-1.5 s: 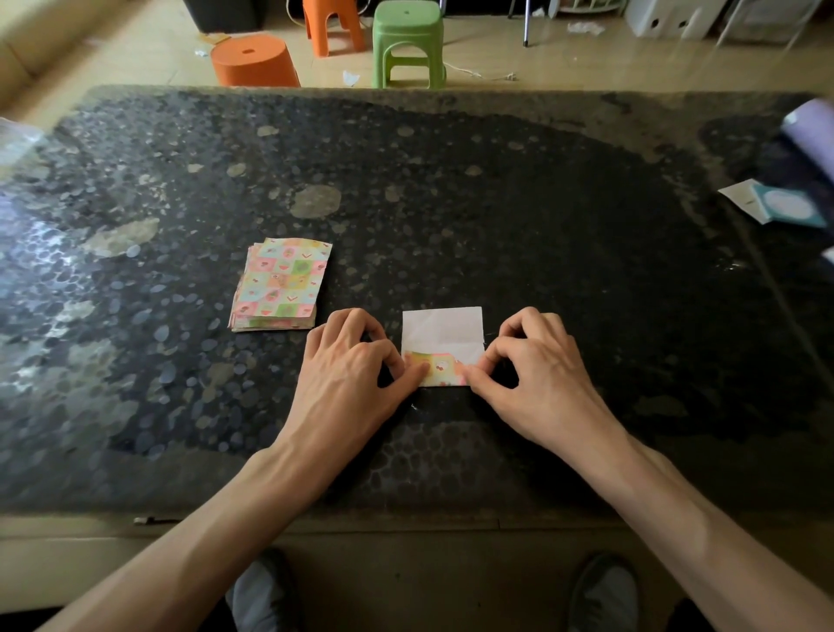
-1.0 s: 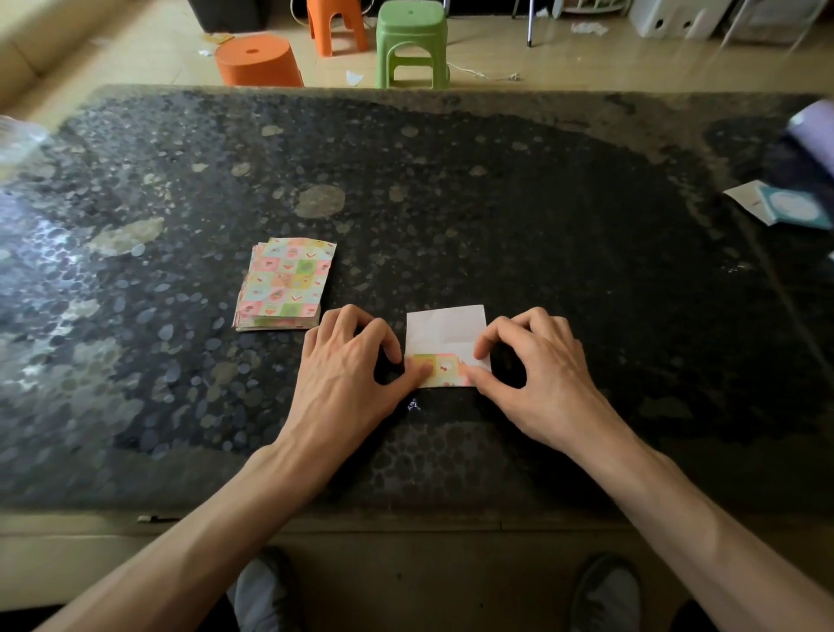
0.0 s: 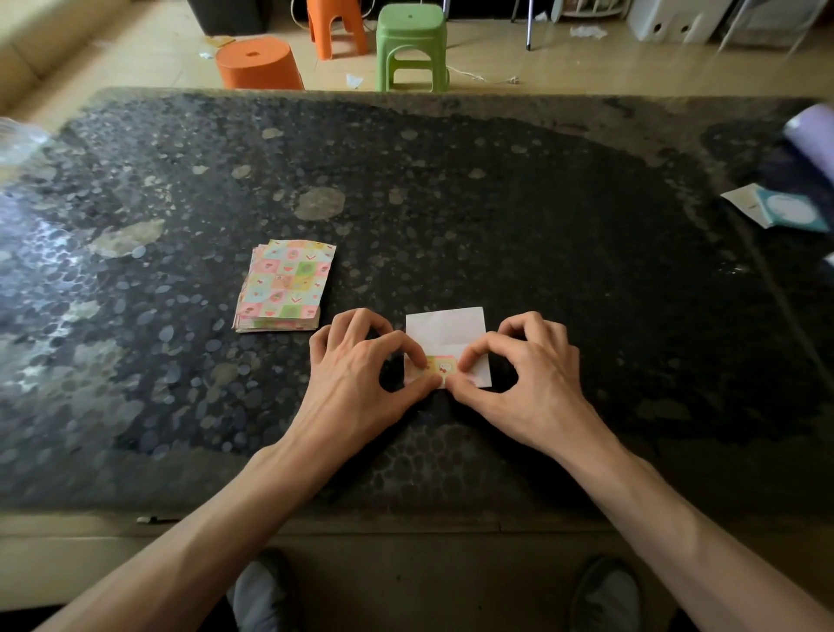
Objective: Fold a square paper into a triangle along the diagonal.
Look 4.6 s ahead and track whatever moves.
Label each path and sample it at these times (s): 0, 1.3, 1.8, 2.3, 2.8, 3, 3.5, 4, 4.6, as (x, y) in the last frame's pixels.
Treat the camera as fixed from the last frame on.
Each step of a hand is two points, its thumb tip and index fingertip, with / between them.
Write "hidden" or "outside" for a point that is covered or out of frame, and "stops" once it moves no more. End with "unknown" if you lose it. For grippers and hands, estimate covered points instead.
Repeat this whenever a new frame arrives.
left hand: (444, 379)/(423, 361) (423, 372)/(427, 359) (427, 370)/(424, 361) (433, 373)/(421, 362) (453, 378)/(422, 364) (452, 380)/(422, 366) (451, 374)/(457, 370) (462, 371)/(458, 370) (431, 372)/(447, 365)
right hand: (444, 379)/(466, 368) (416, 384)/(463, 365) (427, 379)/(461, 366) (446, 379)/(467, 366) (456, 381)/(467, 367) (460, 380)/(473, 362) (458, 375)/(476, 358) (480, 380)/(481, 344) (475, 343)/(485, 283)

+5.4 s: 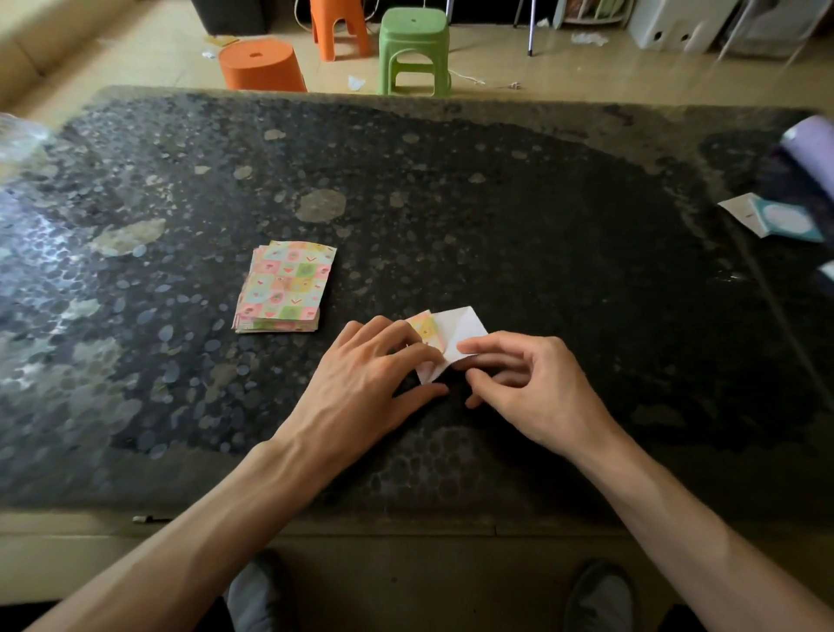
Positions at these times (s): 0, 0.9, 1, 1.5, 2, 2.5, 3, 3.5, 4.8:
pastel patterned origami paper: (447, 339) (453, 368) stops
left hand: (443, 385)/(436, 358) (432, 374)/(416, 372) (431, 373)/(413, 373) (434, 373)/(409, 375) (430, 369)/(425, 362) (427, 366)/(426, 360) (429, 367)/(438, 360) (429, 367)/(438, 357) (427, 369)/(429, 356)
right hand: (468, 373)/(459, 343) (464, 361)/(475, 376) (463, 359)/(475, 370) (460, 359)/(472, 344) (461, 360)/(465, 352) (460, 359)/(463, 344) (461, 359)/(464, 343) (445, 364)/(458, 345) (441, 369)/(464, 352)

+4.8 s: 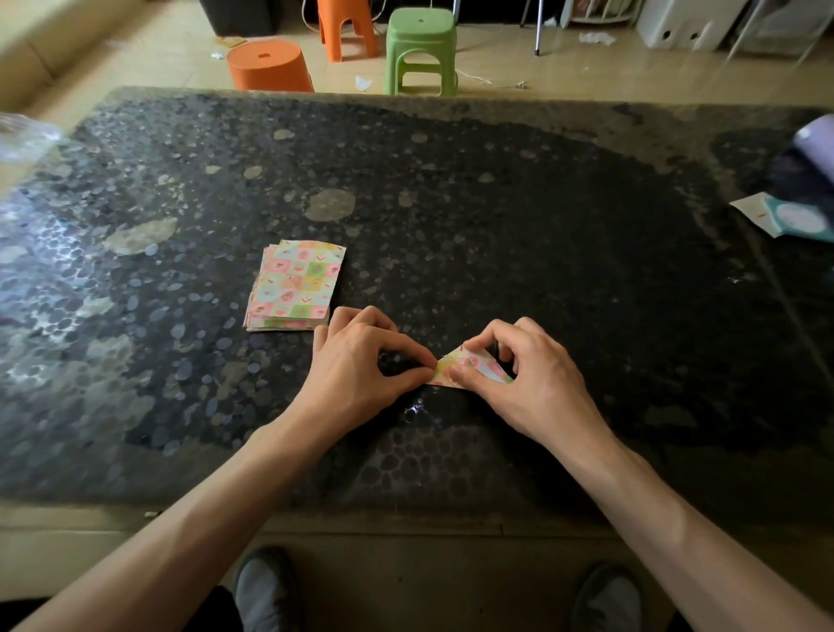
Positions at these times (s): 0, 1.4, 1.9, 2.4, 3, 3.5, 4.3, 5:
pastel patterned origami paper: (465, 366) (466, 366) (470, 367) (471, 369) (474, 370) (476, 371) (467, 357) (455, 326)
left hand: (437, 368)/(439, 355) (436, 364)/(437, 354) (456, 365)/(460, 356) (464, 370)/(461, 356) (462, 370)/(459, 357) (448, 374)/(462, 358) (437, 367)/(431, 354) (422, 332)/(423, 353)
right hand: (451, 368)/(474, 352) (445, 376)/(469, 343) (447, 372)/(465, 342) (475, 384)/(468, 337) (495, 389)/(505, 337) (517, 393)/(506, 343) (478, 361)/(490, 350) (484, 339)/(485, 332)

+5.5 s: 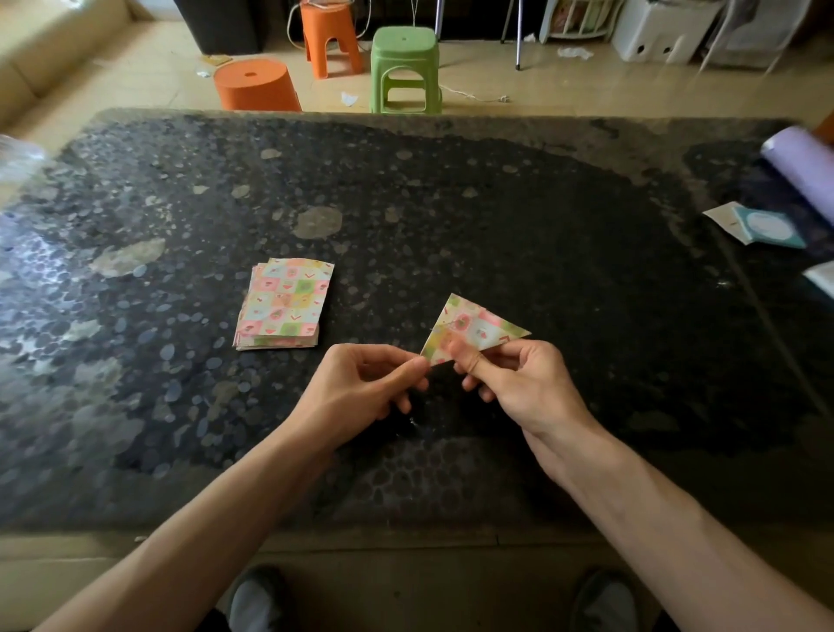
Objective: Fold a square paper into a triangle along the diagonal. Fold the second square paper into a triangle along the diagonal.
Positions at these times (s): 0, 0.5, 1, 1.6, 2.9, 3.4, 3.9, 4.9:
pastel patterned origami paper: (467, 327) (456, 316) (436, 334) (401, 319) (382, 232) (397, 237) stops
pastel patterned origami paper: (285, 298) (285, 298) (285, 298) (285, 298) (292, 300) (346, 299) (413, 352) (436, 376)
left hand: (425, 357)/(430, 369) (417, 344)/(422, 361) (407, 324)/(415, 321) (364, 288)/(372, 293) (330, 334)/(305, 298) (342, 312)/(344, 307) (356, 311)/(367, 309) (416, 413)/(421, 391)
right hand: (452, 339)/(456, 356) (469, 326)/(469, 334) (471, 330)/(468, 329) (440, 325)/(438, 323) (383, 244)/(390, 249) (376, 322)/(364, 264) (425, 323)/(426, 318) (462, 359)/(452, 357)

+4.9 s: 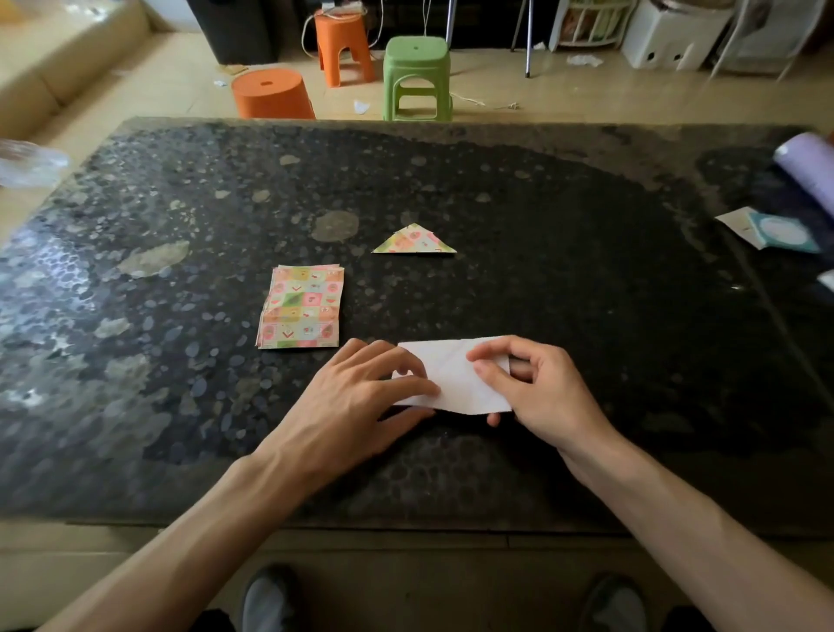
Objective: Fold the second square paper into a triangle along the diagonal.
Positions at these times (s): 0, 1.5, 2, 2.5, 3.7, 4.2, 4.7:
pastel patterned origami paper: (452, 375) (431, 377) stops
left hand: (434, 411)/(438, 390) (425, 383)/(412, 384) (423, 381)/(408, 381) (422, 379)/(408, 370) (418, 385)/(425, 367) stops
right hand: (478, 359)/(468, 357) (461, 384)/(461, 376) (467, 385)/(472, 381) (460, 374)/(481, 384) (457, 367)/(480, 381) stops

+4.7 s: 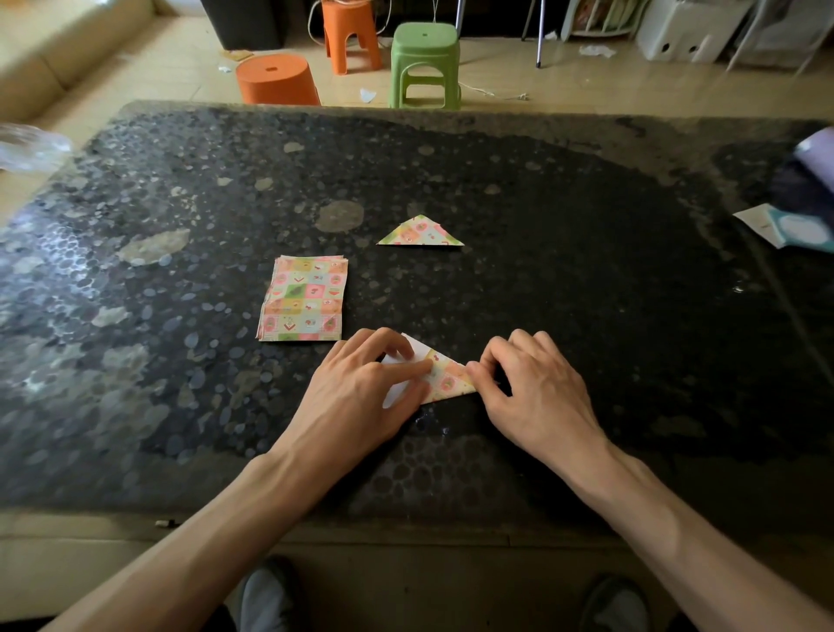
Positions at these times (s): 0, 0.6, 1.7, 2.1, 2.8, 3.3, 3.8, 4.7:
left hand: (422, 384)/(431, 362) (426, 383)/(430, 366) (426, 384)/(429, 363) (424, 386)/(428, 365) (426, 386)/(428, 364) (414, 394)/(430, 363) (409, 395)/(430, 359) (406, 391)/(429, 357)
right hand: (469, 364)/(486, 377) (471, 361)/(486, 373) (440, 385)/(463, 358) (439, 385)/(463, 357) (436, 387)/(461, 358) (431, 391)/(458, 356) (435, 380)/(459, 356) (455, 355)/(461, 350)

